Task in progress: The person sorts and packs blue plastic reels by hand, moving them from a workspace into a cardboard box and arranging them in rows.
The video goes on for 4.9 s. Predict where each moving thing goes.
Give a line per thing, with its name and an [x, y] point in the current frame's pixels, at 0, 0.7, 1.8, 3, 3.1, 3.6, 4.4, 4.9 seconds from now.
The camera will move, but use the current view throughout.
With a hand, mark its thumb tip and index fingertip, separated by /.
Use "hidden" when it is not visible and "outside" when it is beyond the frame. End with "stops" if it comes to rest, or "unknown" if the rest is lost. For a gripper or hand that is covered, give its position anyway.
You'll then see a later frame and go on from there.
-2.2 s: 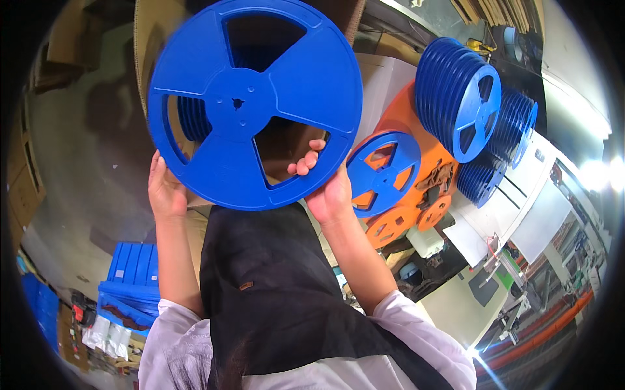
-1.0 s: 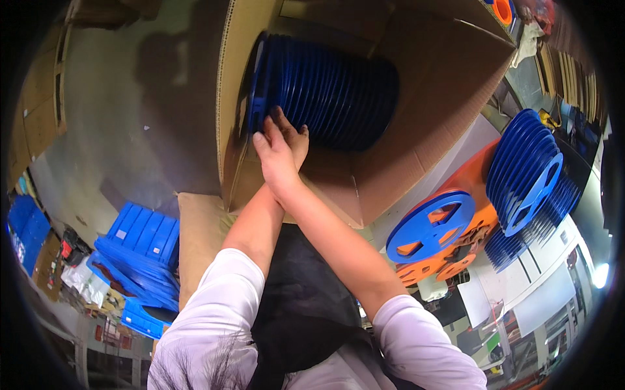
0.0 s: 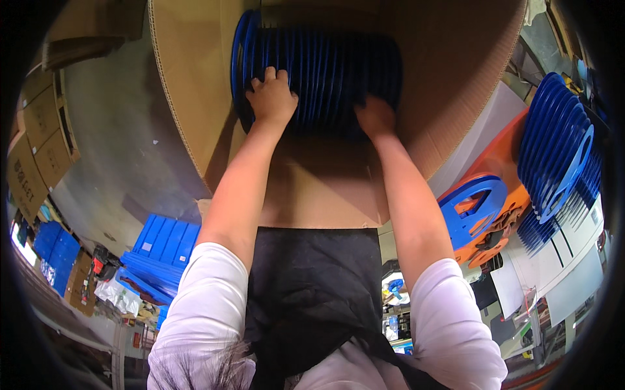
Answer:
blue plastic reel: [243, 68] [236, 57] [237, 82] hidden hidden hidden hidden hidden
blue plastic reel: [469, 212] [469, 212] [469, 212] [524, 275] [523, 287] [490, 339] [460, 379] [436, 379]
left hand: [290, 95]/[280, 77] [264, 94]/[261, 73] [288, 197]/[278, 174] [271, 241]/[261, 197] [241, 272]/[219, 226] unknown
right hand: [355, 108]/[363, 103] [324, 106]/[326, 84] [396, 239]/[433, 228] [496, 358]/[485, 370] [499, 368]/[482, 381] outside outside outside/[530, 377]

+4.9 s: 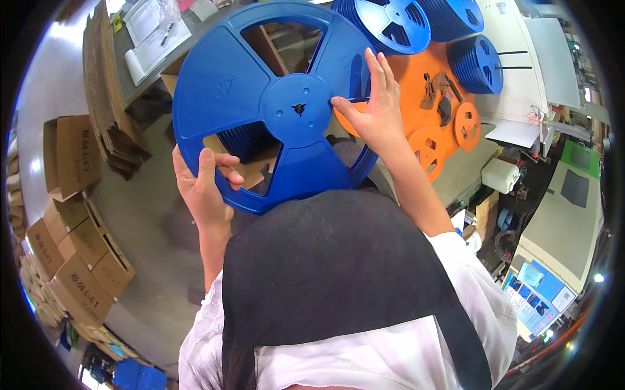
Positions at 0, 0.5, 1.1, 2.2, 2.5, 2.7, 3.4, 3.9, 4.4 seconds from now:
blue plastic reel: [296, 108] [297, 110] [282, 93] [253, 86] [243, 101] [238, 97] [224, 102] [261, 86] hidden
right hand: [339, 99]/[373, 52] [339, 98]/[374, 54] [373, 101]/[350, 97] [260, 202]/[231, 166] [372, 101]/[365, 76] [380, 95]/[371, 80] [366, 117]/[357, 113] [388, 118]/[381, 119] [393, 87]/[394, 78]

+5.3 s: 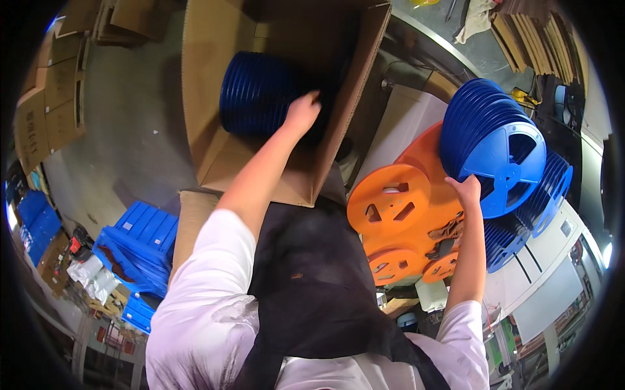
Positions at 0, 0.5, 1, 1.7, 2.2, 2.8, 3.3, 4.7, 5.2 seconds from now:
blue plastic reel: hidden [337, 66] [340, 52] [344, 65] [340, 54] [340, 54] [349, 47] [343, 48] [343, 48]
stack of blue plastic reels: [493, 154] [491, 157] [491, 158] [488, 162] [485, 167] [425, 239] [382, 254] [379, 271] [321, 264]
left hand: [316, 104]/[316, 92] [331, 77]/[328, 69] [323, 89]/[324, 78] [330, 97]/[330, 77] [289, 183]/[288, 165] [296, 119]/[299, 107] [334, 75]/[331, 72] [265, 152]/[265, 134] [263, 166]/[269, 152]
right hand: [448, 180]/[467, 177] [441, 169]/[455, 166] [440, 164]/[459, 158] [436, 162]/[454, 156] [433, 170]/[448, 165] [386, 279]/[395, 264] [336, 322]/[339, 306] [352, 315]/[353, 300] [302, 324]/[304, 305]

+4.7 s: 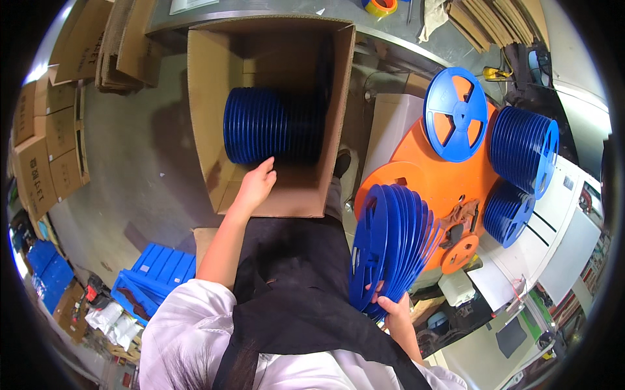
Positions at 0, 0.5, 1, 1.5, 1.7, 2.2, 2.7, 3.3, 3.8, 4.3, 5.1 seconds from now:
blue plastic reel: [325, 70] [325, 70] [323, 70] [292, 90] [293, 94] [306, 94] [324, 73] hidden hidden hidden hidden
stack of blue plastic reels: [393, 249] [343, 247] [333, 281] [336, 274] [336, 274] [331, 273] [345, 268] [364, 249] [382, 282] [388, 299] [370, 297]
left hand: [274, 172]/[271, 157] [274, 186]/[277, 173] [323, 102]/[322, 90] [273, 130]/[278, 126] [280, 130]/[286, 127] [301, 122]/[301, 118] [262, 180]/[261, 168] [211, 194]/[216, 181] [292, 256]/[296, 209] [264, 188]/[262, 140] [301, 262]/[312, 222]
right hand: [378, 300]/[377, 288] [334, 317]/[332, 301] [329, 344]/[328, 329] [326, 333]/[325, 314] [324, 333]/[324, 314] [321, 331]/[319, 312] [334, 326]/[334, 305] [431, 341]/[418, 321] [449, 358]/[424, 360] outside/[416, 369] [428, 381]/[424, 349]

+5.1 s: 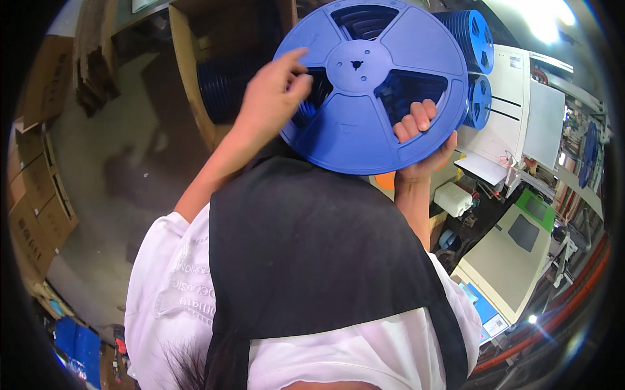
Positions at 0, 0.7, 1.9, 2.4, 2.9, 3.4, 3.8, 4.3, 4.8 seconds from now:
stack of blue plastic reels: [363, 80] [380, 86] [391, 106] [411, 117] [399, 81] [380, 80] [383, 84] [380, 80] [389, 80]
blue plastic reel: hidden [218, 41] [234, 64] [263, 49] hidden hidden hidden hidden hidden
left hand: [305, 82]/[304, 56] [198, 74]/[247, 60] [237, 70]/[243, 62] [260, 50]/[266, 56] [238, 107]/[236, 107] [233, 76]/[234, 63] [248, 76]/[252, 58] [297, 95]/[295, 63] [245, 65]/[280, 47]
right hand: [456, 138]/[432, 120] [421, 126]/[406, 109] [437, 145]/[428, 130] [450, 153]/[442, 141] [470, 127]/[451, 124] [470, 145]/[450, 145] [471, 159]/[449, 158] [466, 153]/[441, 150] [429, 136]/[406, 119]

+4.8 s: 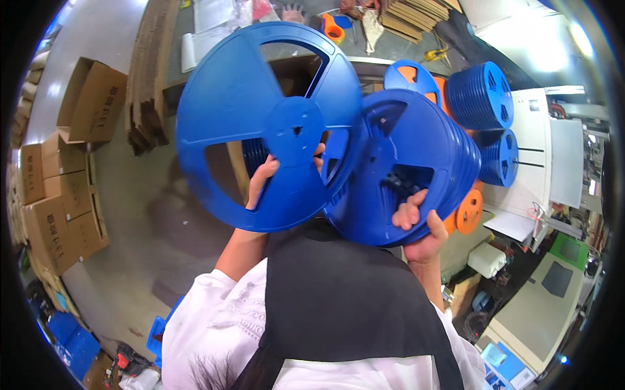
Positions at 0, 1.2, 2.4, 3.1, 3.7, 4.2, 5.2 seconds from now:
stack of blue plastic reels: [400, 166] [406, 181] [402, 160] [386, 168] [384, 172] [387, 169] [395, 187]
left hand: [279, 160]/[308, 139] [284, 144]/[290, 143] [266, 197]/[268, 194] [266, 171]/[269, 161] [375, 180]/[384, 139] [328, 171]/[327, 150] [254, 160]/[294, 150]
right hand: [434, 214]/[417, 199] [448, 207]/[439, 199] [476, 199]/[457, 203] [475, 220]/[452, 225] [467, 231]/[441, 234] [466, 209]/[442, 213] [436, 205]/[426, 200]

